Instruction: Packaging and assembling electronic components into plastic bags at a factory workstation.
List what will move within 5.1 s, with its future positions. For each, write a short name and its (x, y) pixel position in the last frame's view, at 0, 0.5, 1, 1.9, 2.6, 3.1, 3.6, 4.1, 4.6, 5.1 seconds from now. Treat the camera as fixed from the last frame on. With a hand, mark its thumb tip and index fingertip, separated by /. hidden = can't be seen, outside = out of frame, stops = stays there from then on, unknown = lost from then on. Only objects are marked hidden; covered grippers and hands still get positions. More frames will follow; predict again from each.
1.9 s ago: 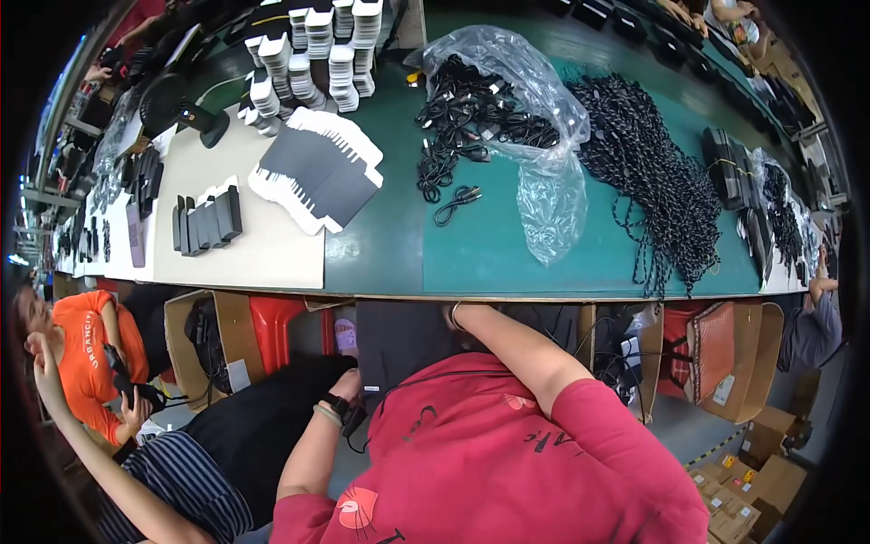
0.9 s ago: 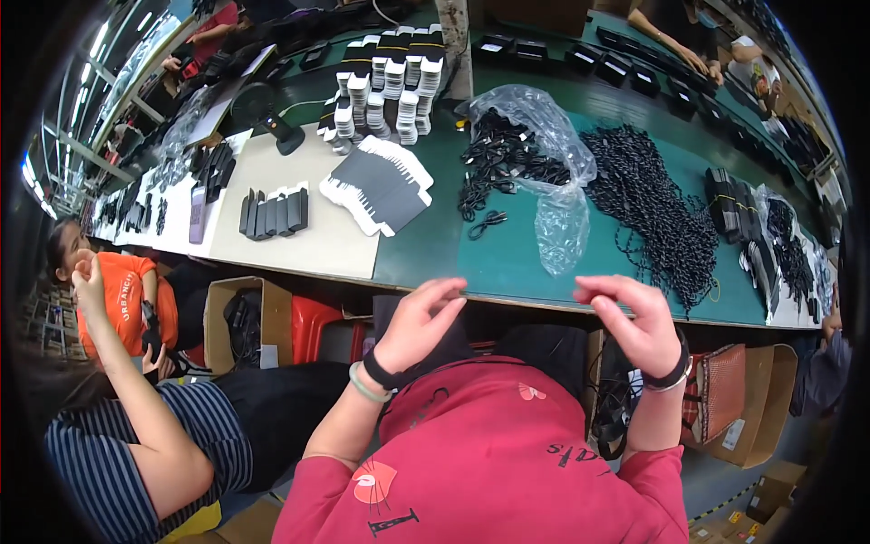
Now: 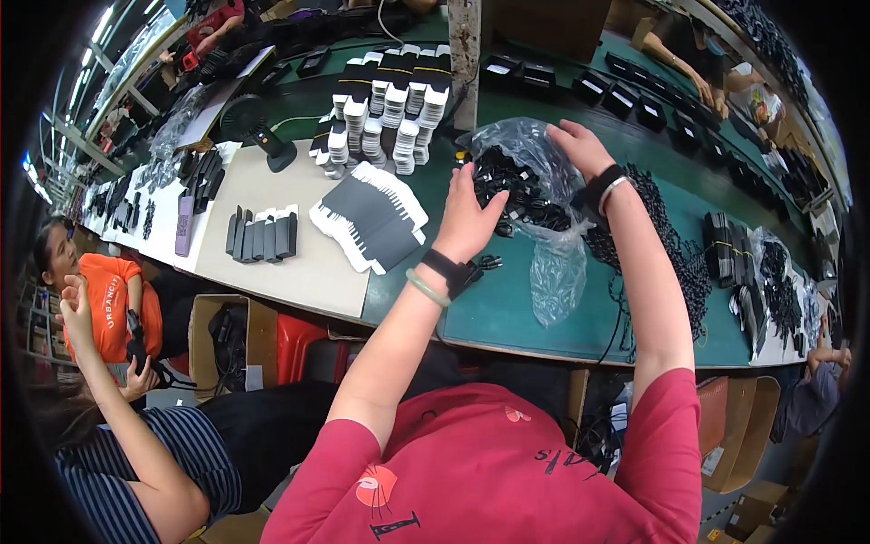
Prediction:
clear plastic bag: (546, 190) (546, 194) (549, 200) (555, 205) (553, 203) (546, 201) (554, 204) (540, 183) (526, 166) (521, 169)
left hand: (502, 196)/(467, 167) (504, 195)/(484, 172) (299, 157)/(285, 156) (278, 148)/(262, 147) (276, 149)/(259, 148) (275, 149)/(261, 147) (276, 153)/(254, 148) (325, 141)/(309, 124) (483, 138)/(478, 132) (466, 138)/(467, 134)
right hand: (545, 127)/(559, 121) (533, 129)/(537, 130) (540, 136)/(544, 136) (547, 139)/(551, 141) (545, 139)/(549, 141) (539, 137)/(542, 140) (541, 138)/(545, 140) (545, 129)/(545, 130) (538, 118)/(530, 114) (549, 126)/(539, 126)

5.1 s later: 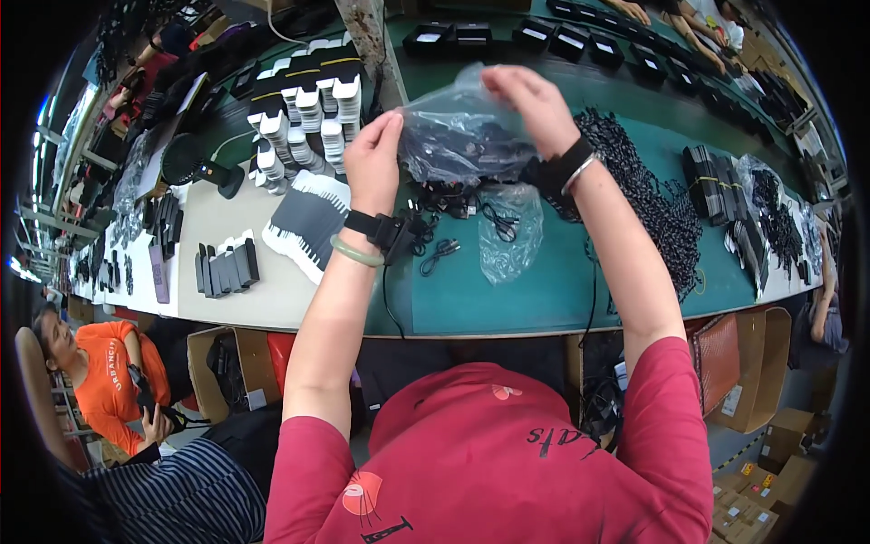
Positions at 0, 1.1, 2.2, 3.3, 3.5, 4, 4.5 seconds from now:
clear plastic bag: (469, 139) (475, 161) (464, 123) (466, 136) (466, 126) (462, 105) (451, 86)
bunch of black USB cables: (462, 166) (468, 188) (464, 184) (470, 190) (472, 179) stops
left hand: (399, 120)/(401, 114) (424, 146)/(419, 130) (404, 112)/(405, 102) (410, 132)/(414, 117) (406, 125)/(409, 110) (393, 111)/(398, 92) (375, 102)/(375, 71)
right hand: (488, 87)/(478, 89) (485, 116)/(483, 116) (483, 66)/(470, 60) (510, 100)/(504, 96) (515, 81)/(507, 75) (525, 59)/(513, 57) (548, 6)/outside

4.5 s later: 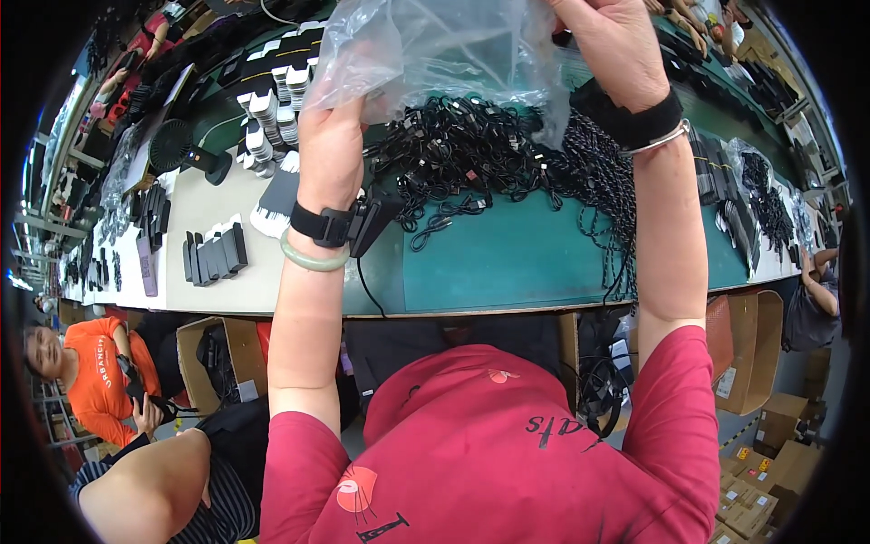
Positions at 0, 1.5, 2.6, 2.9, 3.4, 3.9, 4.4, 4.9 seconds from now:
clear plastic bag: (442, 54) (359, 137) (404, 305) (478, 299) (435, 328) (465, 347) (420, 356) (432, 336)
left hand: (364, 73)/(364, 45) (311, 181)/(343, 137) (395, 300)/(374, 265) (439, 341)/(411, 261) (394, 314)/(407, 274) (444, 363)/(448, 317) (387, 342)/(368, 315) (418, 356)/(427, 327)
right hand: outside (542, 178)/(534, 153) (449, 375)/(481, 270) (479, 326)/(471, 278) (465, 361)/(456, 307) (473, 336)/(464, 300) (455, 370)/(438, 348) (454, 381)/(450, 372)

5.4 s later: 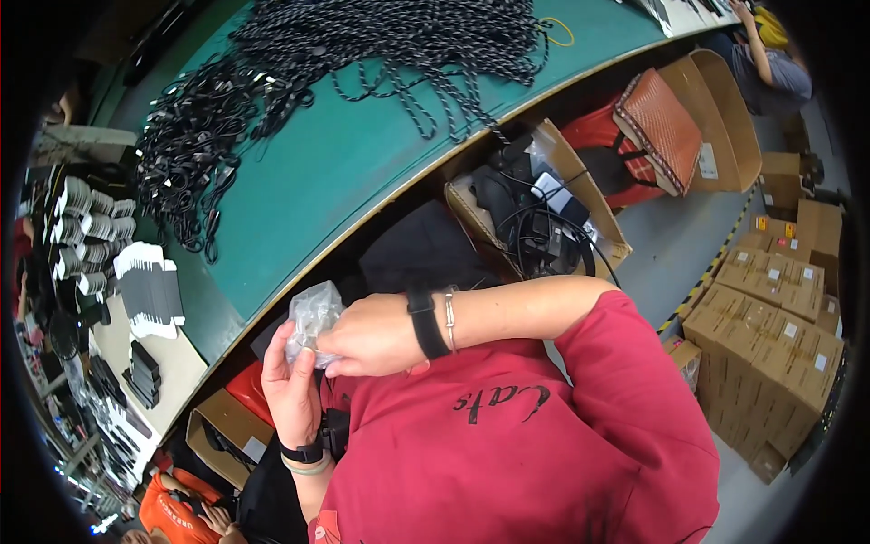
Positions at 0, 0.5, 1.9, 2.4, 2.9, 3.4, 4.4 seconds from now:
clear plastic bag: (315, 321) (353, 359) (307, 302) (308, 301) (328, 252) (342, 244) (334, 263)
left hand: (308, 356)/(295, 323) (342, 390)/(329, 353) (318, 352)/(304, 329) (306, 350)/(291, 323) (340, 292)/(318, 265) (351, 301)/(343, 262) (341, 308)/(314, 269)
right hand: (337, 367)/(348, 353) (331, 322)/(341, 313) (325, 331)/(347, 329) (336, 333)/(349, 333) (371, 284)/(362, 271) (365, 294)/(349, 280) (374, 294)/(350, 278)

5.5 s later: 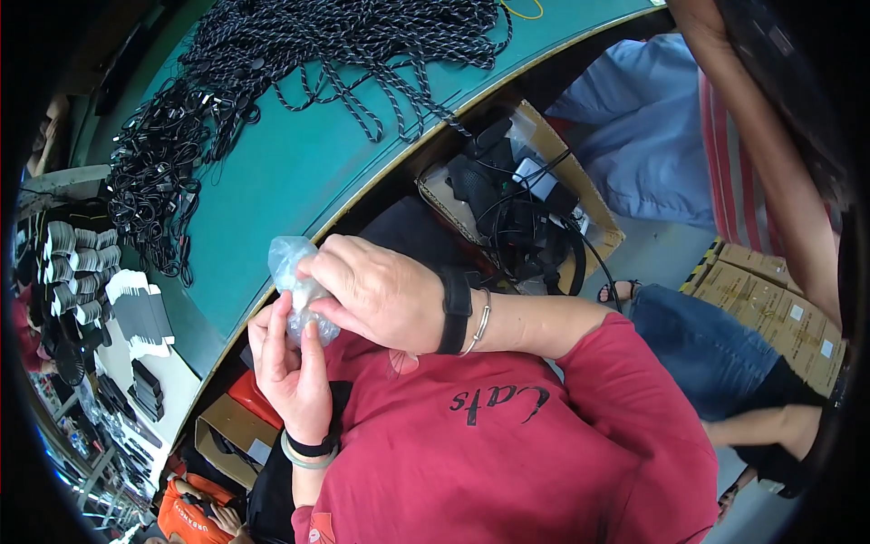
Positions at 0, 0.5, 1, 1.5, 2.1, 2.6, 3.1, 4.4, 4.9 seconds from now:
clear plastic bag: (299, 283) (288, 285) (290, 296) (257, 278) (246, 253) (242, 329) (240, 419) hidden hidden
left hand: (313, 328)/(288, 295) (314, 335)/(291, 303) (311, 349)/(285, 314) (274, 343)/(246, 310) (257, 344)/(233, 311) (277, 366)/(246, 330) (249, 432)/(232, 407) (273, 346)/(276, 343) (252, 364)/(261, 358)
right hand: (323, 303)/(312, 281) (311, 303)/(299, 285) (305, 313)/(297, 295) (293, 317)/(291, 292) (286, 284)/(292, 266) (308, 357)/(261, 344) (279, 283)/(255, 293) unknown

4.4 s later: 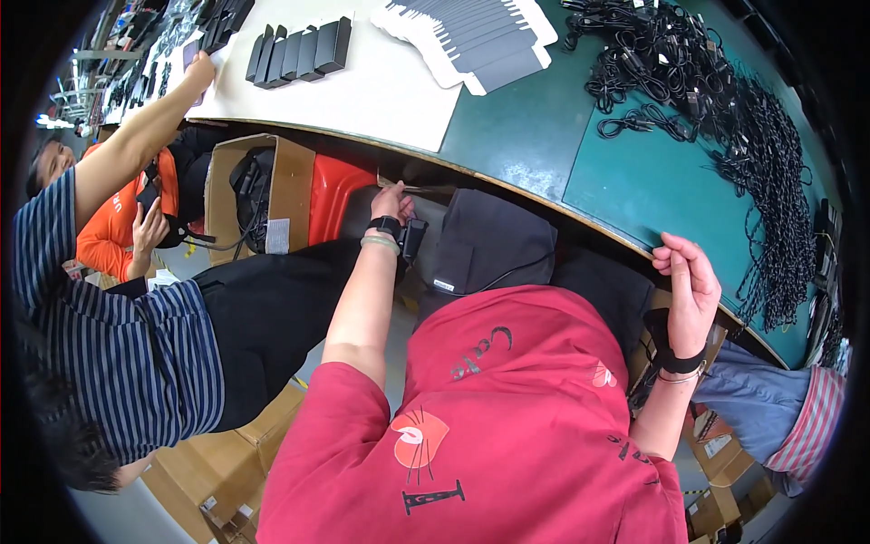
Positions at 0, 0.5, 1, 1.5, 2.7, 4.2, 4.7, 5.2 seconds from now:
left hand: (399, 182)/(399, 182) (421, 188)/(430, 194) (605, 219)/(574, 242) (644, 195)/(620, 221) (646, 207)/(625, 229) (649, 213)/(637, 231) (541, 177)/(548, 192) (496, 187)/(509, 203)

